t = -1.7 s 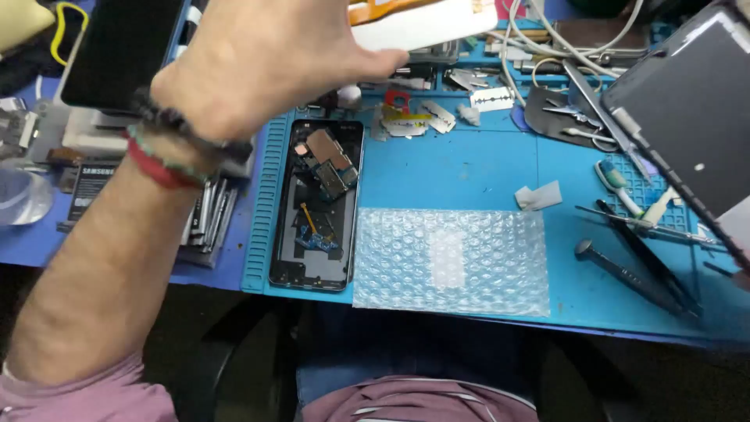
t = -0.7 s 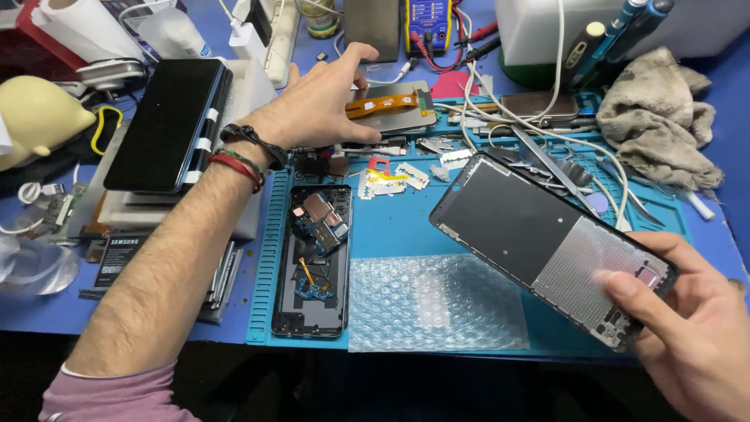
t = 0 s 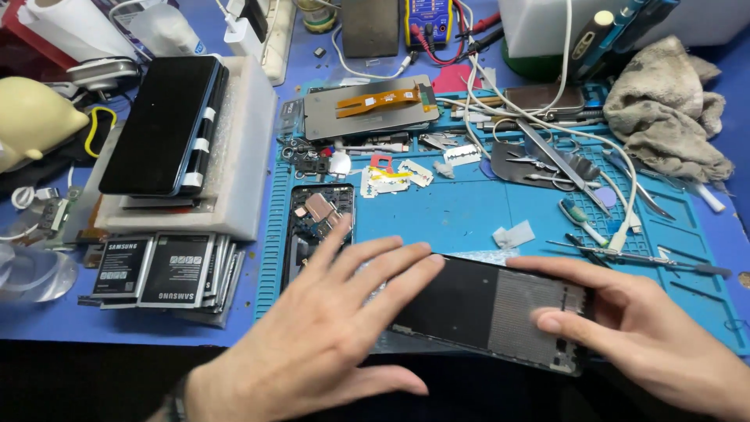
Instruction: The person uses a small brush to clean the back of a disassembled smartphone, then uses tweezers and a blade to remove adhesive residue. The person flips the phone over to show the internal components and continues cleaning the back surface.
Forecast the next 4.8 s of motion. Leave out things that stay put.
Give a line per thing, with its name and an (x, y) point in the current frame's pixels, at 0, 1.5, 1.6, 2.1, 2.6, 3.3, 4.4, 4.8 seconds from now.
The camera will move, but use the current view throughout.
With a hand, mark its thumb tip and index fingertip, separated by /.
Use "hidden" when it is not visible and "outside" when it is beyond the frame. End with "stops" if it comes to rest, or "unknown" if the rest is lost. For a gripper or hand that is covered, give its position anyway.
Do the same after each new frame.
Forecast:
black phone mid-frame with silver mesh panel: (475, 307) (449, 297) (451, 297) (471, 293) (465, 296) (438, 256) (460, 295) (446, 281)
slim black precision screwdriver: (595, 292) (595, 292) (595, 292) (595, 292) (609, 297) (609, 291) (623, 281) (611, 304)
left hand: (429, 390)/(438, 261) (440, 358)/(437, 249) (438, 353)/(442, 245) (453, 346)/(470, 227) (447, 377)/(455, 244) (415, 308)/(431, 188) (449, 346)/(477, 234) (431, 329)/(419, 291)
right hand: (537, 312)/(506, 266) (576, 278)/(561, 234) (591, 261)/(589, 222) (631, 272)/(634, 240) (588, 304)/(590, 285) (597, 302)/(594, 271) (611, 292)/(610, 260) (574, 332)/(559, 274)

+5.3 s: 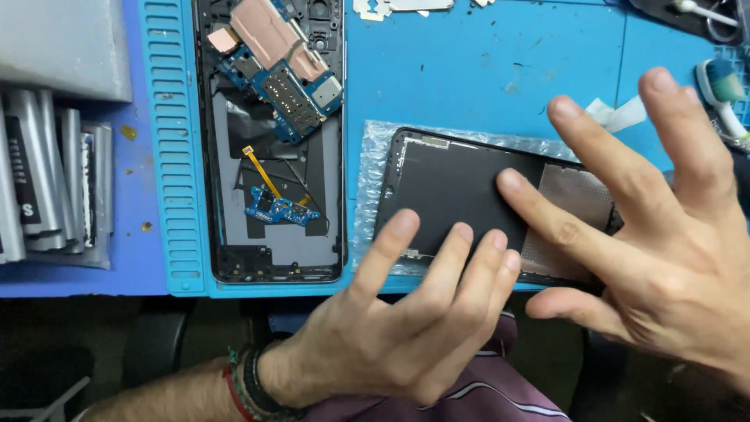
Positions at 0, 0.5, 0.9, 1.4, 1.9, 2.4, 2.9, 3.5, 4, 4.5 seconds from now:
black phone mid-frame with silver mesh panel: (516, 209) (506, 204) (543, 207) (541, 229) (551, 241) (545, 238) (500, 187) (459, 192) (435, 197) (438, 191)
blue and black screwdriver: outside outside outside outside outside hidden outside (665, 207) (609, 194) (632, 208)
left hand: (500, 309)/(515, 255) (510, 299)/(514, 261) (520, 321)/(497, 231) (528, 330)/(519, 226) (534, 331)/(526, 211) (532, 320)/(520, 218) (523, 274)/(487, 159) (475, 298)/(503, 238) (476, 293)/(504, 229) (474, 292)/(507, 229)
right hand: (542, 323)/(507, 177) (531, 318)/(491, 192) (566, 301)/(528, 188) unknown

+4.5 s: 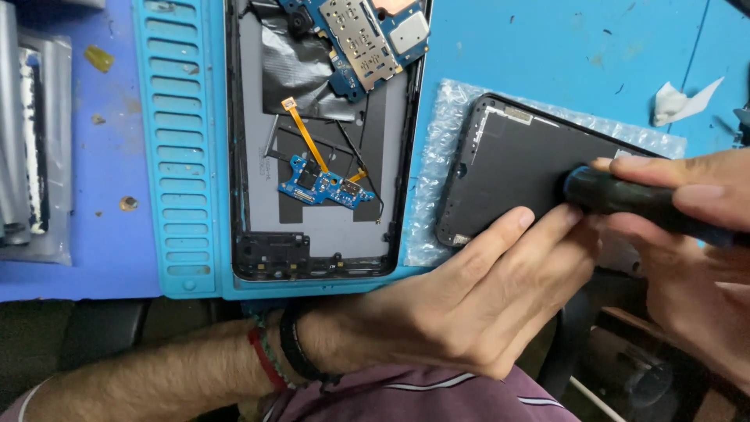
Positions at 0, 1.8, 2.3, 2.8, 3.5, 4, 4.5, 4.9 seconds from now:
black phone mid-frame with silver mesh panel: (551, 185) (569, 193) (590, 196) (573, 198) (542, 188) (527, 176) stops
blue and black screwdriver: (650, 202) (729, 141) (690, 159) (614, 194) (558, 191) hidden hidden hidden
left hand: (571, 298)/(599, 229) (578, 299)/(599, 243) (571, 264)/(582, 209) (555, 291)/(569, 204) (545, 243)/(541, 221) (508, 283)/(533, 243) (509, 283)/(527, 251) (505, 278)/(521, 253)
right hand: (640, 239)/(617, 192) (713, 157)/(696, 133) unknown

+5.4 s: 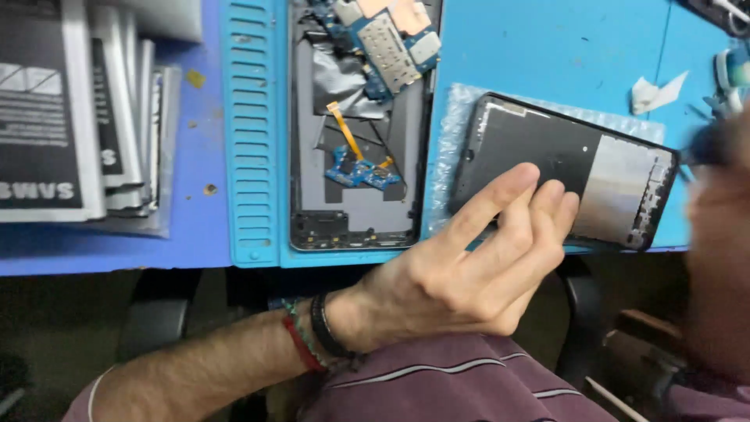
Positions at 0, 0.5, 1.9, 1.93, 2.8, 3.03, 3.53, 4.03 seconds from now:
black phone mid-frame with silver mesh panel: (562, 172) (611, 175) (544, 173) (543, 174) (536, 165) (533, 166) stops
blue and black screwdriver: (709, 147) (682, 208) (578, 179) (577, 179) (555, 170) (566, 170) (564, 173) (558, 174)
left hand: (564, 212)/(573, 190) (574, 175)/(590, 148) (534, 246)/(548, 197) (533, 245)/(545, 197) (527, 255)/(509, 221) (524, 245)/(500, 223) (521, 243)/(517, 207) (521, 249)/(513, 215)
right hand: (743, 165)/(737, 205) (722, 231)/outside (564, 205)/(674, 189) (567, 207)/(673, 189) (551, 212)/(657, 192) (553, 203)/(646, 197) (551, 201)/(648, 188) (562, 209)/(648, 184)

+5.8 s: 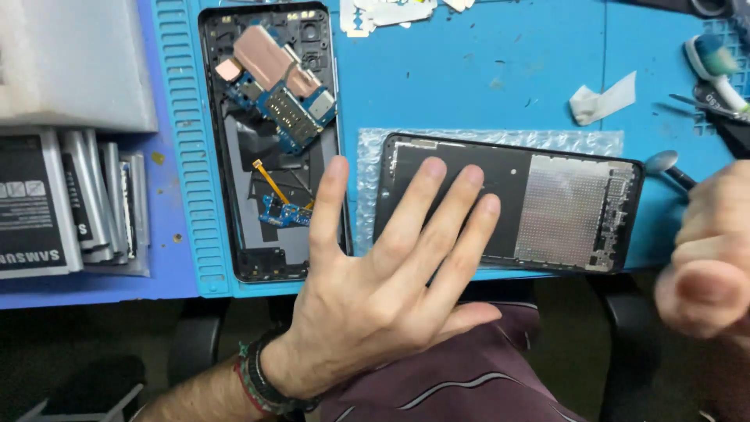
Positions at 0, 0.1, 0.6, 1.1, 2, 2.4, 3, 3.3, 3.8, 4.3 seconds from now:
black phone mid-frame with silver mesh panel: (510, 203) (518, 207) (537, 208) (552, 210) (522, 213) (517, 216) (528, 226) (535, 229) (528, 215) (524, 217)
blue and black screwdriver: hidden outside (703, 254) (725, 146) outside outside outside outside outside hidden
silver metal tweezers: hidden hidden outside outside outside outside outside outside outside (698, 51)
left hand: (517, 316)/(492, 197) (542, 323)/(494, 182) (565, 322)/(521, 180) (521, 277)/(473, 191) (522, 286)/(499, 195) (524, 280)/(495, 194) (546, 293)/(504, 214) (536, 296)/(508, 222) (534, 268)/(496, 202) (527, 261)/(490, 214)
right hand: (680, 254)/(722, 288) (664, 278)/(660, 279) (615, 203)/(651, 223) (631, 210)/(657, 155) (693, 179)/(712, 157) outside outside outside outside outside

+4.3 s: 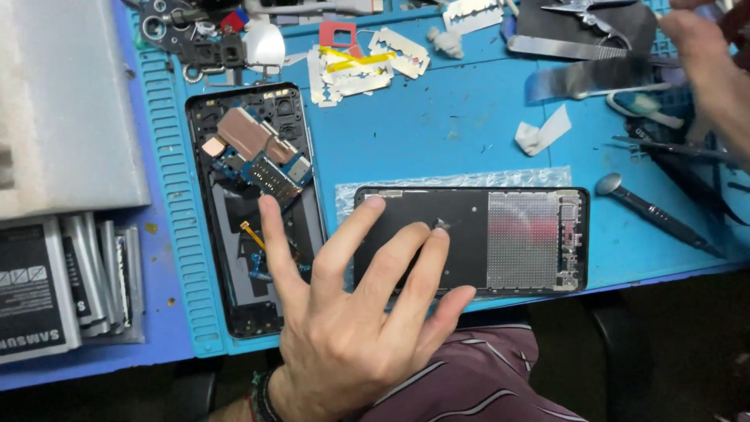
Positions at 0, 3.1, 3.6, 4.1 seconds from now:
black phone mid-frame with silver mesh panel: (471, 240) (440, 210) stops
silver metal tweezers: (621, 76) hidden hidden (532, 222)
left hand: (478, 279)/(442, 240) (441, 253)/(428, 222) stops

